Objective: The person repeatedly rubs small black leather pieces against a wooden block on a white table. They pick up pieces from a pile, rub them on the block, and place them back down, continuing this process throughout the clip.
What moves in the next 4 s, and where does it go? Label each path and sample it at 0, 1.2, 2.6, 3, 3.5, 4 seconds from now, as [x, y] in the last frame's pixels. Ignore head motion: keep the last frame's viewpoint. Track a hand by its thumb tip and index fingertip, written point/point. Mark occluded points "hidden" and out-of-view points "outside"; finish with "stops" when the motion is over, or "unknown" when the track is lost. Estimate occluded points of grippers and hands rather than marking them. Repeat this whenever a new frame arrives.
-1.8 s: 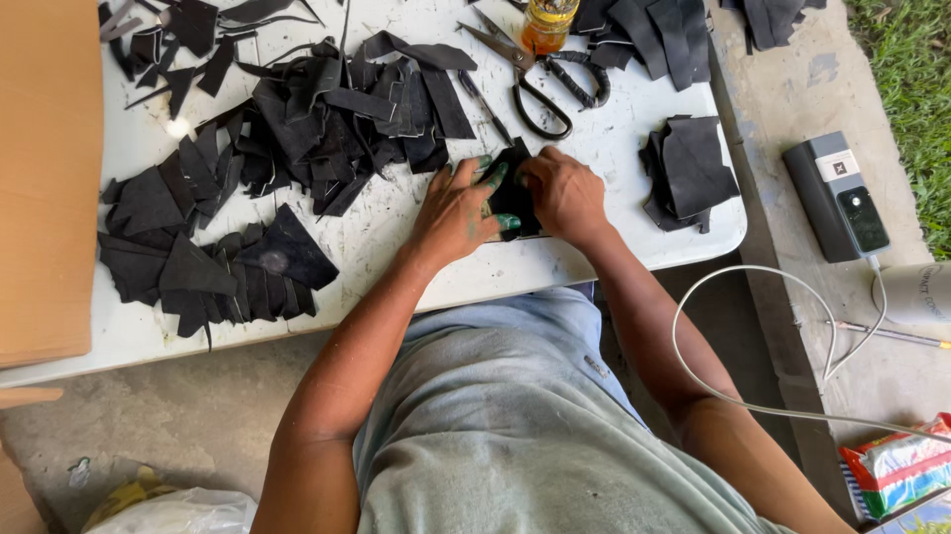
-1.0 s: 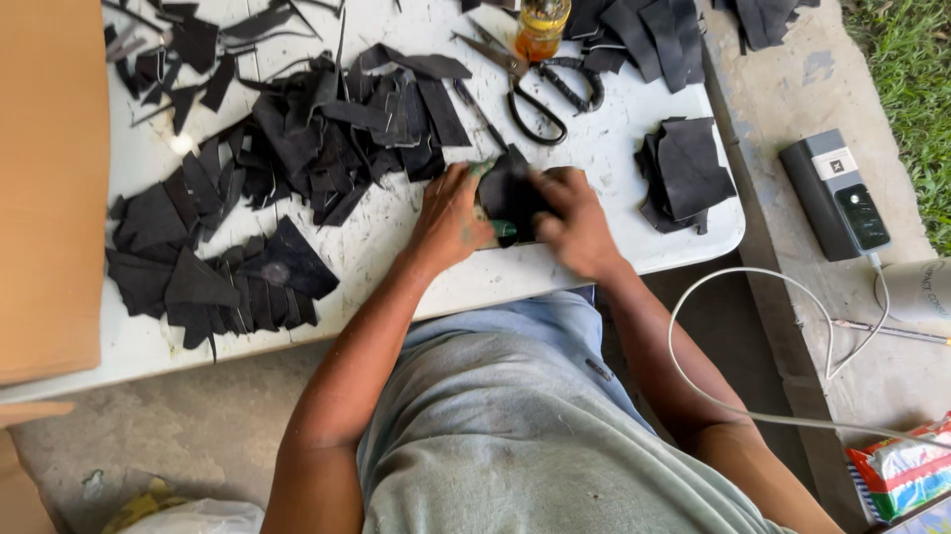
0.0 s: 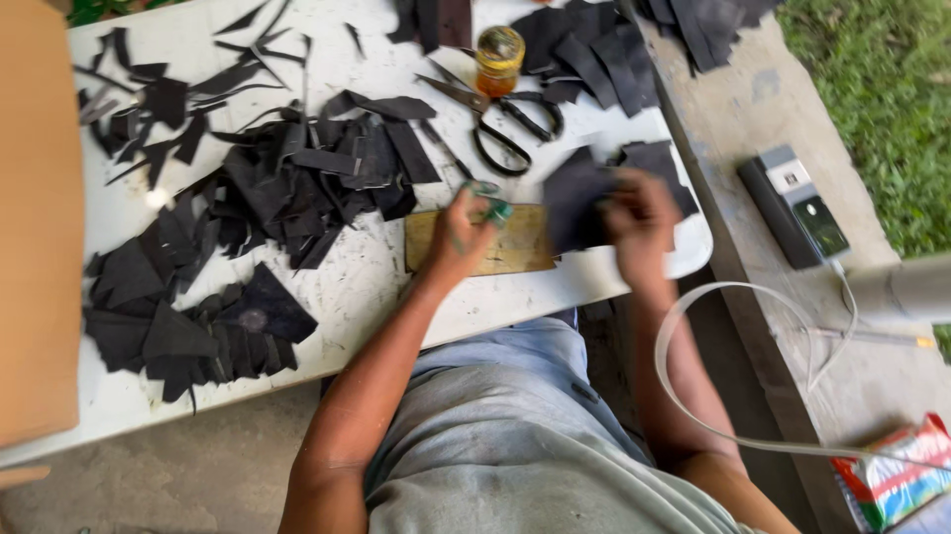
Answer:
wide black leather patch: [580, 200] [660, 175] stops
tapered black leather piece: hidden hidden [433, 135] [459, 202] [472, 232] [511, 226]
narrow black leather strip: hidden hidden [484, 158] [532, 155] [564, 113] [599, 153]
left hand: [504, 208]/[496, 189] [216, 209]/[186, 184] [416, 170]/[395, 139] [450, 211]/[439, 177] [430, 237]/[445, 202] [499, 226]/[493, 185]
right hand: [617, 203]/[618, 168] [396, 176]/[384, 143] [488, 151]/[481, 136] [524, 150]/[525, 141] [579, 165]/[587, 149] [597, 184]/[597, 178]

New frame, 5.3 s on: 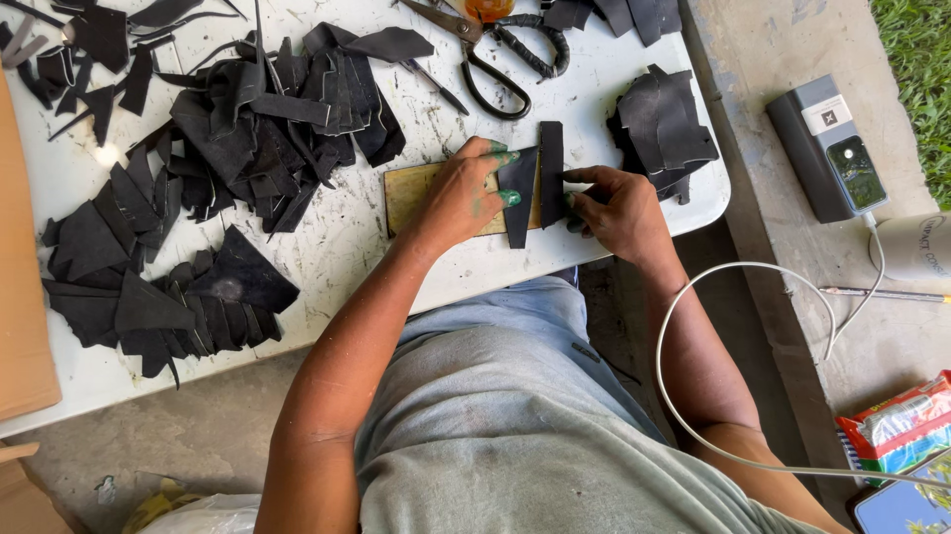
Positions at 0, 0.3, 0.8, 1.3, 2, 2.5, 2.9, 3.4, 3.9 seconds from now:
left hand: [503, 199]/[504, 159] [503, 199]/[505, 162] [506, 198]/[505, 158] [500, 198]/[507, 158] [502, 222]/[509, 159] [500, 215]/[510, 158] [483, 152]/[473, 103] [487, 180]/[485, 120] [500, 173]/[489, 122]
right hand: [570, 196]/[564, 173] [576, 205]/[580, 159] [555, 186]/[559, 122] [566, 245]/[568, 136] [567, 247]/[568, 137] [567, 245]/[566, 138] [604, 208]/[600, 145] [572, 237]/[576, 170] [569, 236]/[574, 172]

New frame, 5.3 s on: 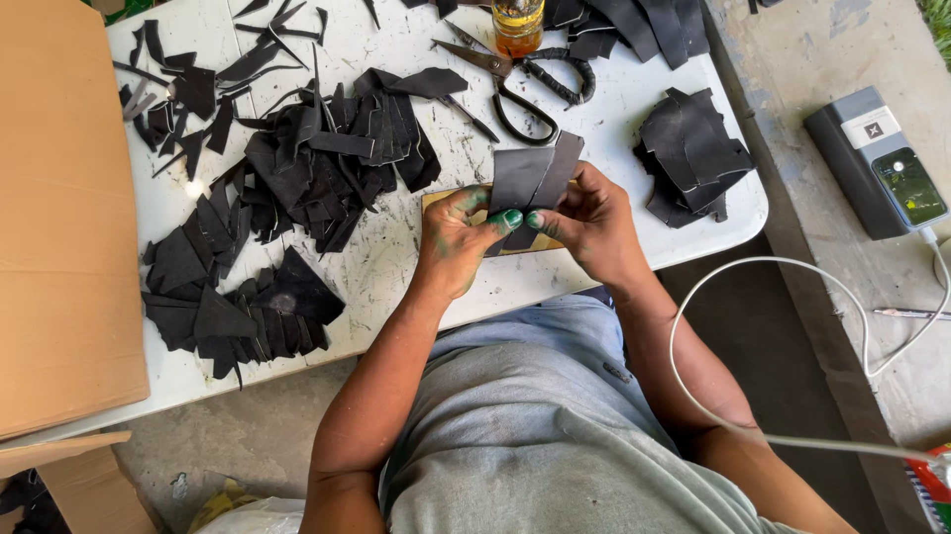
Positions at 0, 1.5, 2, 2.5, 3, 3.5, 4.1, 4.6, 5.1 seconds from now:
tapered black leather piece: [516, 181] [500, 189] [494, 159] [489, 165] [484, 146] [482, 159] [479, 220] [493, 230] [488, 230]
narrow black leather strip: [556, 177] [535, 193] [531, 160] [525, 160] [521, 149] [522, 155] [508, 201] [528, 218] [521, 211]
left hand: [512, 222]/[512, 201] [510, 219]/[486, 181] [496, 212]/[459, 150] [500, 217]/[461, 150] [496, 221]/[495, 169] [499, 222]/[457, 142] [487, 216]/[484, 184] [490, 205]/[479, 181] [493, 215]/[483, 189]
right hand: [535, 215]/[540, 175] [525, 220]/[521, 185] [522, 222]/[514, 188] [522, 224]/[515, 193] [525, 217]/[515, 191] [521, 227]/[510, 198] [515, 225]/[516, 213] [531, 196]/[535, 187] [523, 210]/[526, 188]

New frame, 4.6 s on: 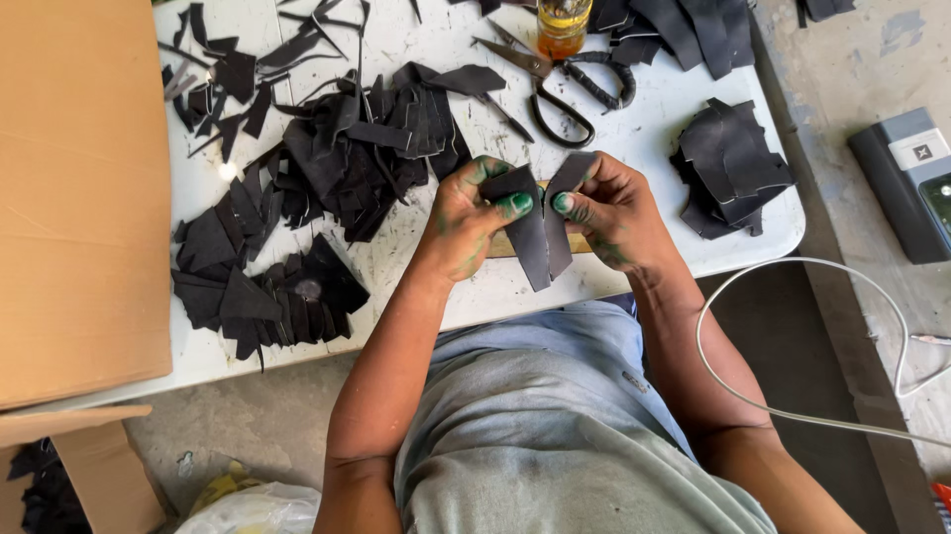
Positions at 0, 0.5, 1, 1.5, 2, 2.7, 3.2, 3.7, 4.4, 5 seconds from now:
tapered black leather piece: [523, 227] [518, 227] [516, 236] [512, 236] [511, 245] [512, 240] [515, 236] [512, 250] [533, 240] [534, 223]
narrow black leather strip: [559, 217] [552, 210] [544, 233] [542, 217] [538, 242] [539, 229] [540, 226] [542, 240] [556, 227] [558, 219]
left hand: [523, 202]/[513, 178] [524, 212]/[516, 186] [519, 203]/[509, 181] [515, 209]/[508, 187] [522, 200]/[526, 192] [523, 194]/[528, 190] [525, 195]/[529, 194] [521, 228]/[525, 204] [535, 217]/[530, 180] [533, 244]/[526, 201]
right hand: [564, 195]/[568, 185] [554, 209]/[559, 187] [546, 207]/[558, 189] [538, 210]/[549, 189] [551, 199]/[556, 188] [551, 200]/[556, 180] [551, 200]/[554, 182] [548, 218]/[547, 204] [584, 201]/[590, 159] [560, 192]/[553, 190]

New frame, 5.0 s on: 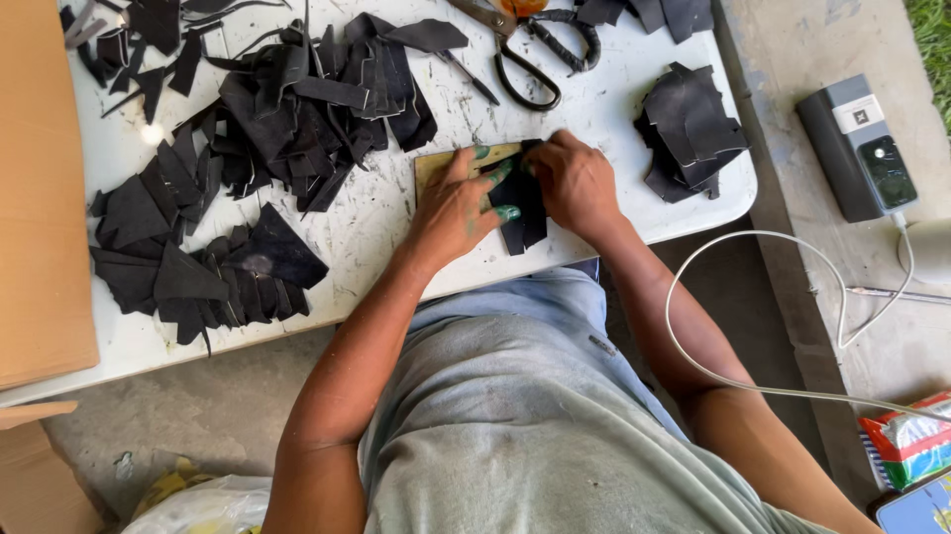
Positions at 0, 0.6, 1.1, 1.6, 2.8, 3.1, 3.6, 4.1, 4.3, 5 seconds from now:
tapered black leather piece: [508, 197] [508, 195] [510, 199] [510, 203] [519, 200] [512, 172] [520, 170] stops
narrow black leather strip: [532, 194] [533, 193] [532, 170] hidden [540, 197] [535, 177] [546, 157] [543, 160] [543, 178] [543, 173]
left hand: [507, 220]/[500, 175] [503, 216]/[492, 179] [500, 222]/[497, 178] [505, 229]/[503, 171] [514, 220]/[500, 175] [503, 191]/[496, 133] [482, 196]/[494, 169] [482, 203]/[493, 176] [484, 208]/[507, 168] [487, 209]/[505, 176]
right hand: [535, 166]/[528, 163] [537, 199]/[530, 191] [530, 211]/[526, 170] [520, 197]/[525, 155] [574, 213]/[566, 188] [566, 190]/[561, 178] [546, 159]/[539, 161] [538, 185]/[530, 184] [548, 192]/[535, 161] [544, 181]/[552, 129]

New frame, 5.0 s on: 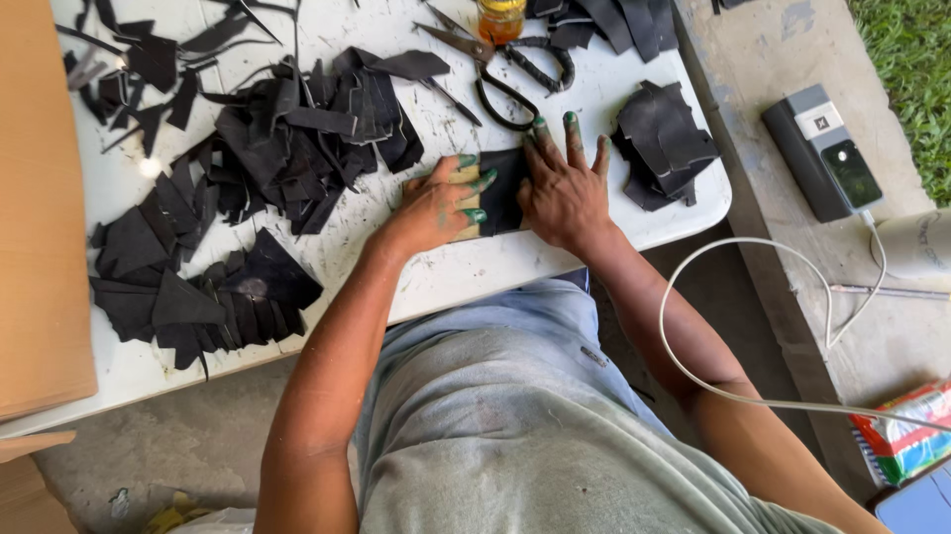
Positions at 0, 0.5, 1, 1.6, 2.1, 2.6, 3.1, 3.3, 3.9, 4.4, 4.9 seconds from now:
narrow black leather strip: [522, 184] [524, 175] [520, 167] [522, 180] [521, 181] [529, 162] [531, 153] [532, 160] [521, 175] [523, 171] [524, 168]
right hand: [524, 192]/[528, 141] [530, 192]/[517, 192] [520, 191]/[510, 189] [524, 199]/[516, 165] [520, 221]/[505, 211] [509, 216]/[510, 208] [510, 210]/[507, 198] [513, 217]/[510, 206] [512, 234]/[510, 203] [515, 252]/[508, 228] [508, 247]/[509, 202]

